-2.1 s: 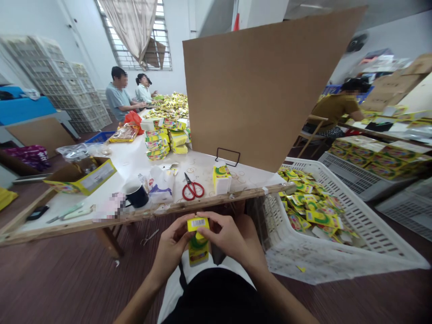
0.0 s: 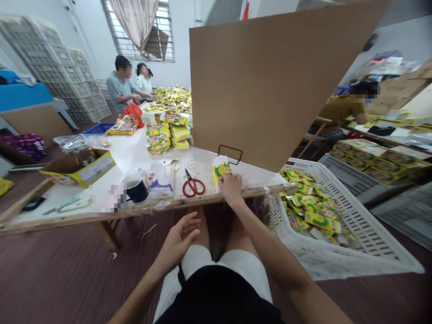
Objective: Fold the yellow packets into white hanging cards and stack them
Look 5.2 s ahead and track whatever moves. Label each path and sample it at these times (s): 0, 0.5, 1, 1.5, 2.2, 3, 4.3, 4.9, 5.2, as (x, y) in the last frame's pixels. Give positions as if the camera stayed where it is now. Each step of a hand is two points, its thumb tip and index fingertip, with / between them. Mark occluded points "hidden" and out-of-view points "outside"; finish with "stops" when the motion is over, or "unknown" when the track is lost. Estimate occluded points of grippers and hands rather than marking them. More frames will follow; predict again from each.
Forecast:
yellow hanging card: (221, 170) (185, 220) (187, 222) (189, 223) (186, 220) (191, 217) (205, 239) (201, 238) (201, 239)
left hand: (200, 231)/(198, 215) (177, 211)/(195, 212) (179, 215)/(194, 213) (187, 220)/(191, 217) (177, 216)/(183, 212) (191, 228)/(180, 207) (202, 239)/(199, 214) stops
right hand: (222, 179)/(222, 182) (185, 244)/(187, 253) (190, 242)/(188, 237) (196, 220)/(194, 214) (193, 224)/(190, 209) (204, 219)/(203, 204) (208, 227)/(206, 214) (204, 226)/(204, 213) (203, 227)/(204, 214)

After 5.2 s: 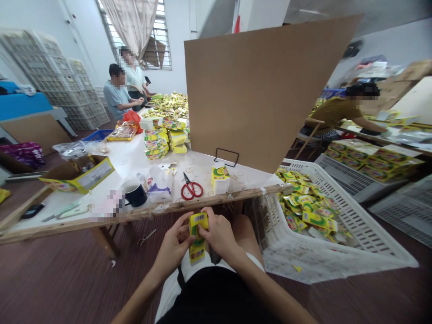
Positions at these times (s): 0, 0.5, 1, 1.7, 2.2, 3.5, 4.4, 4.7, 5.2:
yellow hanging card: (220, 172) (220, 172) (220, 172) (218, 174) (184, 212) (199, 224) (201, 238) stops
left hand: (198, 236)/(194, 215) (197, 238)/(193, 216) (192, 231)/(198, 227) (193, 228)/(194, 214) (177, 212)/(195, 211) (194, 232)/(190, 208) (197, 237)/(195, 215) stops
right hand: (200, 226)/(201, 214) (205, 218)/(200, 215) (203, 228)/(199, 230) (215, 182)/(219, 174) (192, 226)/(194, 232) (204, 222)/(201, 210) (210, 217)/(203, 215) (203, 227)/(199, 214) (206, 223)/(202, 214)

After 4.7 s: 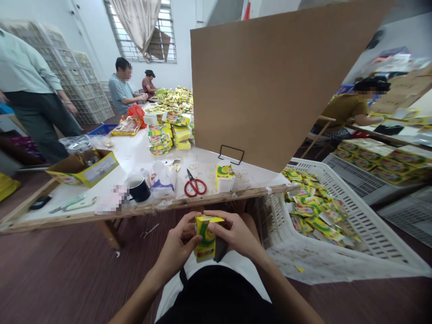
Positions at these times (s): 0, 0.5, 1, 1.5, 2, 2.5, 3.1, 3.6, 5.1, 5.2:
yellow hanging card: (206, 238) (206, 239) (204, 237) (201, 235) (200, 225) (218, 208) hidden hidden hidden hidden
yellow hanging card: (225, 170) (225, 170) (225, 170) (225, 170) (225, 170) (225, 170) (222, 171) (192, 220) (205, 236) (205, 237)
left hand: (203, 236)/(201, 215) (204, 237)/(201, 215) (200, 234)/(197, 212) (197, 234)/(199, 223) (194, 233)/(199, 227) (199, 232)/(202, 216) (191, 221)/(193, 212) (182, 210)/(201, 212) (204, 235)/(200, 211) (203, 234)/(200, 213)
right hand: (208, 226)/(203, 213) (211, 223)/(207, 213) (207, 224)/(204, 210) (210, 226)/(206, 222) (209, 227)/(207, 225) (238, 211)/(231, 211) (218, 176)/(219, 180) (190, 250)/(189, 243) (215, 216)/(209, 208) (218, 214)/(209, 215)

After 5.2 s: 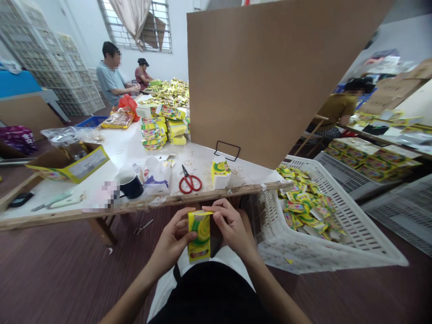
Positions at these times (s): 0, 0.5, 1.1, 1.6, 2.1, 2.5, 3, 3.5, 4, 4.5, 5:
yellow hanging card: (221, 167) (221, 167) (221, 167) (219, 168) (189, 202) (178, 228) (185, 230) (187, 230) (191, 226) (188, 224) (198, 222)
left hand: (198, 233)/(195, 211) (200, 234)/(197, 211) (202, 235)/(198, 214) (199, 229)/(191, 207) (175, 209)/(191, 206) (168, 211)/(189, 206) (188, 222)/(191, 219) (182, 220)/(193, 221) (184, 218)/(193, 211) (188, 222)/(191, 218) (194, 233)/(183, 201)
right hand: (213, 213)/(204, 213) (203, 228)/(201, 210) (205, 217)/(203, 216) (219, 177)/(222, 167) (201, 213)/(191, 208) (191, 237)/(190, 218) (192, 226)/(188, 225) (197, 223)/(191, 225) (197, 223)/(189, 223) (195, 224)/(191, 232) (206, 221)/(205, 202)

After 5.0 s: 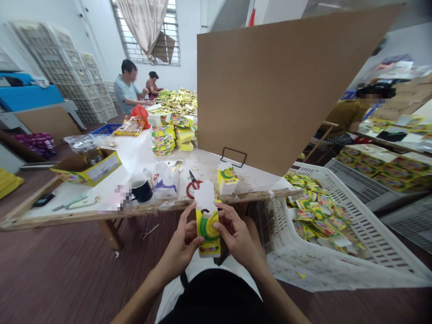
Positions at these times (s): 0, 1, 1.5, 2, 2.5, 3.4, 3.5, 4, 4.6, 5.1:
yellow hanging card: (208, 225) (209, 239) (206, 239) (322, 190) hidden hidden hidden hidden hidden hidden
yellow hanging card: (211, 197) (211, 197) (211, 197) (211, 197) (200, 201) (201, 232) (201, 232) (201, 225) (210, 237) (207, 240)
left hand: (204, 235)/(193, 205) (207, 240)/(205, 216) (205, 239)/(202, 215) (210, 237)/(202, 210) (188, 214)/(200, 212) (197, 223)/(203, 224) (197, 224)/(203, 222) (200, 227)/(194, 209) (207, 237)/(200, 210) (206, 235)/(206, 215)
right hand: (216, 225)/(214, 206) (213, 226)/(211, 214) (212, 227)/(208, 212) (265, 194)/(272, 185) (214, 216)/(207, 209) (208, 224)/(207, 205) (210, 219)/(212, 201) (208, 220)/(208, 210) (217, 220)/(217, 204) (212, 227)/(209, 214)

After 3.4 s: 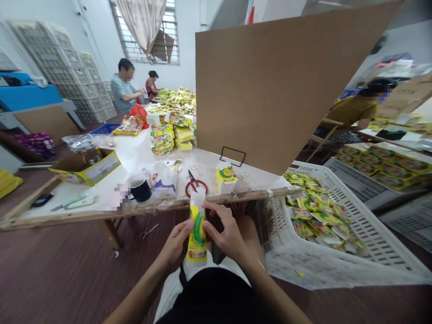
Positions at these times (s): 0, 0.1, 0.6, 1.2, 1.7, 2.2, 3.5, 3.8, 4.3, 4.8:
yellow hanging card: (197, 231) (197, 231) (199, 225) (206, 236) (204, 239) (202, 238) hidden hidden hidden hidden
yellow hanging card: (227, 174) (227, 174) (227, 174) (227, 174) (227, 174) (227, 174) (189, 219) (197, 221) (199, 223) (205, 231)
left hand: (194, 222)/(201, 223) (195, 223)/(201, 221) (198, 226)/(192, 209) (205, 236)/(198, 209) (204, 233)/(203, 214) (201, 231)/(199, 213) (182, 211)/(199, 211) (194, 222)/(201, 213) (198, 225)/(200, 215) (200, 233)/(199, 209)
right hand: (206, 223)/(205, 204) (208, 218)/(210, 200) (205, 219)/(205, 209) (214, 219)/(215, 203) (210, 226)/(207, 213) (210, 223)/(206, 214) (199, 240)/(187, 228) (208, 221)/(204, 210) (205, 220)/(204, 226) (211, 226)/(208, 210)

